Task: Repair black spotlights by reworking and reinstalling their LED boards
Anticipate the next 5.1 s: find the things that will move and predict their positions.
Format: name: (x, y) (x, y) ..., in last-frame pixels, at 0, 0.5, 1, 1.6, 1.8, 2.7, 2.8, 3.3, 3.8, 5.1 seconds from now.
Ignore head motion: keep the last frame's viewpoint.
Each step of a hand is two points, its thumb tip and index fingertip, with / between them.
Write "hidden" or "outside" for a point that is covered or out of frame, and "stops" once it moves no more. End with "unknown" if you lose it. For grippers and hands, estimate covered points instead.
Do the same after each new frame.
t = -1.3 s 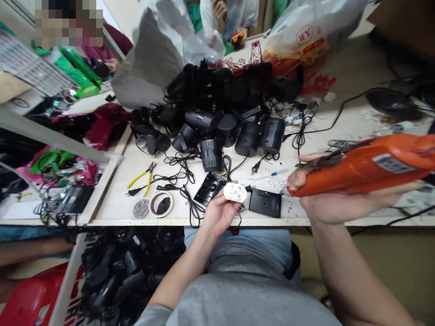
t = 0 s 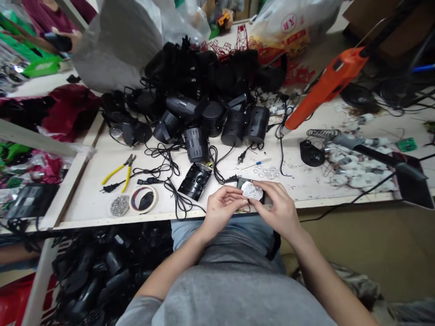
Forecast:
black soldering iron: (364, 149) (364, 149) (403, 217) (359, 245) (363, 218) (336, 194) (335, 192) (360, 219) (316, 273) (302, 267)
left hand: (250, 200)/(243, 195) (255, 204)/(245, 201) stops
right hand: (252, 195)/(250, 184) (337, 157)/(364, 149) (356, 190)/(382, 181) (322, 211)/(325, 209) (333, 194)/(334, 192) (321, 175)/(319, 174) (321, 175)/(318, 174) (326, 194)/(329, 192) (284, 242)/(283, 239) (273, 235)/(272, 234)

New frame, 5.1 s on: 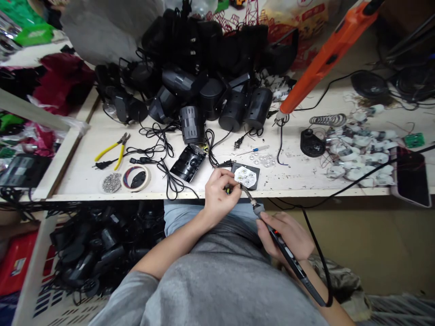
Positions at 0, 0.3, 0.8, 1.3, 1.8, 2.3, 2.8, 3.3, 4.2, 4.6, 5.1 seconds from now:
black soldering iron: (282, 245) (281, 244) (296, 255) (299, 258) (298, 250) (292, 249) (287, 248) (284, 247) (381, 238) (380, 127) (320, 121)
left hand: (236, 183)/(238, 187) (236, 183)/(238, 187) (238, 183)/(238, 184) (237, 186)/(239, 188) (236, 185)/(239, 187) (236, 184)/(240, 187) (237, 184)/(241, 188) (238, 184)/(241, 188) (238, 184)/(241, 187) (215, 183)/(215, 185) (185, 200)/(197, 189)
right hand: (260, 218)/(258, 215) (260, 218)/(259, 216) (274, 230)/(271, 223) (274, 229)/(272, 223) (272, 226)/(272, 222) (267, 221)/(266, 218) (264, 220)/(264, 217) (262, 219)/(262, 215) (339, 197)/(351, 189) (344, 113)/(354, 120) (240, 184)/(243, 165)

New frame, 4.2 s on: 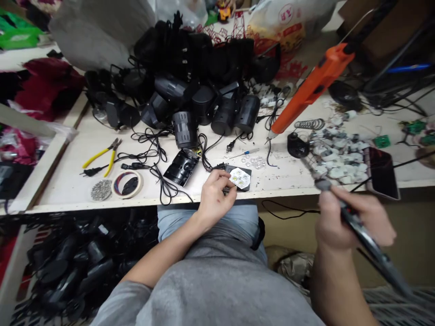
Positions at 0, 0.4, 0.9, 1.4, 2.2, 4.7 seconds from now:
black soldering iron: (357, 226) (352, 130) (302, 125) stops
white LED board with clear lens, driver and cord: (240, 177) (239, 178) (237, 179) (241, 175) outside hidden
left hand: (232, 186)/(235, 189) (209, 186)/(210, 188) (180, 204)/(192, 193) (154, 181)/(163, 178) unknown
right hand: (324, 194)/(333, 186) (323, 118)/(332, 124) (233, 186)/(236, 168) (238, 182)/(256, 164) (148, 216)/(155, 206) (211, 195)/(210, 200)

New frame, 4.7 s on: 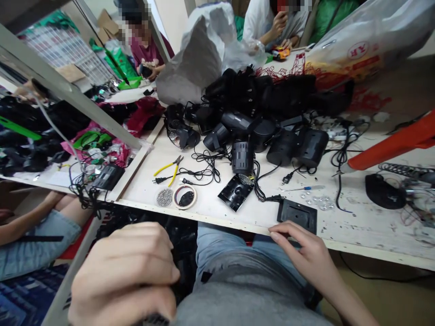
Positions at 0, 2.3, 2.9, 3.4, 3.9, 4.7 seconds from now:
LED board with black round cap, driver and cord: hidden hidden hidden (171, 138) (162, 155) (307, 209)

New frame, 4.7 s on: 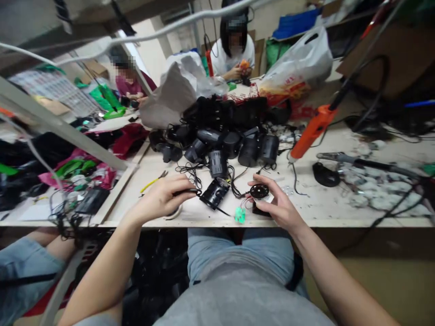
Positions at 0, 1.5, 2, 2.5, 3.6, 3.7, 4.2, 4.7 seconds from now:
black soldering iron: (364, 163) (364, 163) (364, 163) (364, 163) (374, 258) (376, 273) (314, 264) (308, 261)
LED board with black round cap, driver and cord: (259, 192) (270, 198) (274, 200) stops
left hand: (194, 191)/(193, 194) (207, 200)/(212, 195) unknown
right hand: (255, 200)/(254, 177) (268, 209)/(273, 189) (270, 210)/(274, 191) (271, 211)/(269, 190) unknown

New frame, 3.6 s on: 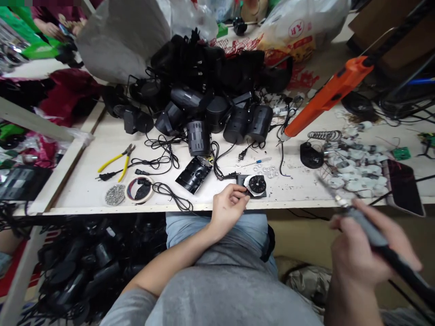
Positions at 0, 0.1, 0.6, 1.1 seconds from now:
black soldering iron: (350, 246) (349, 260) (294, 255) (288, 252)

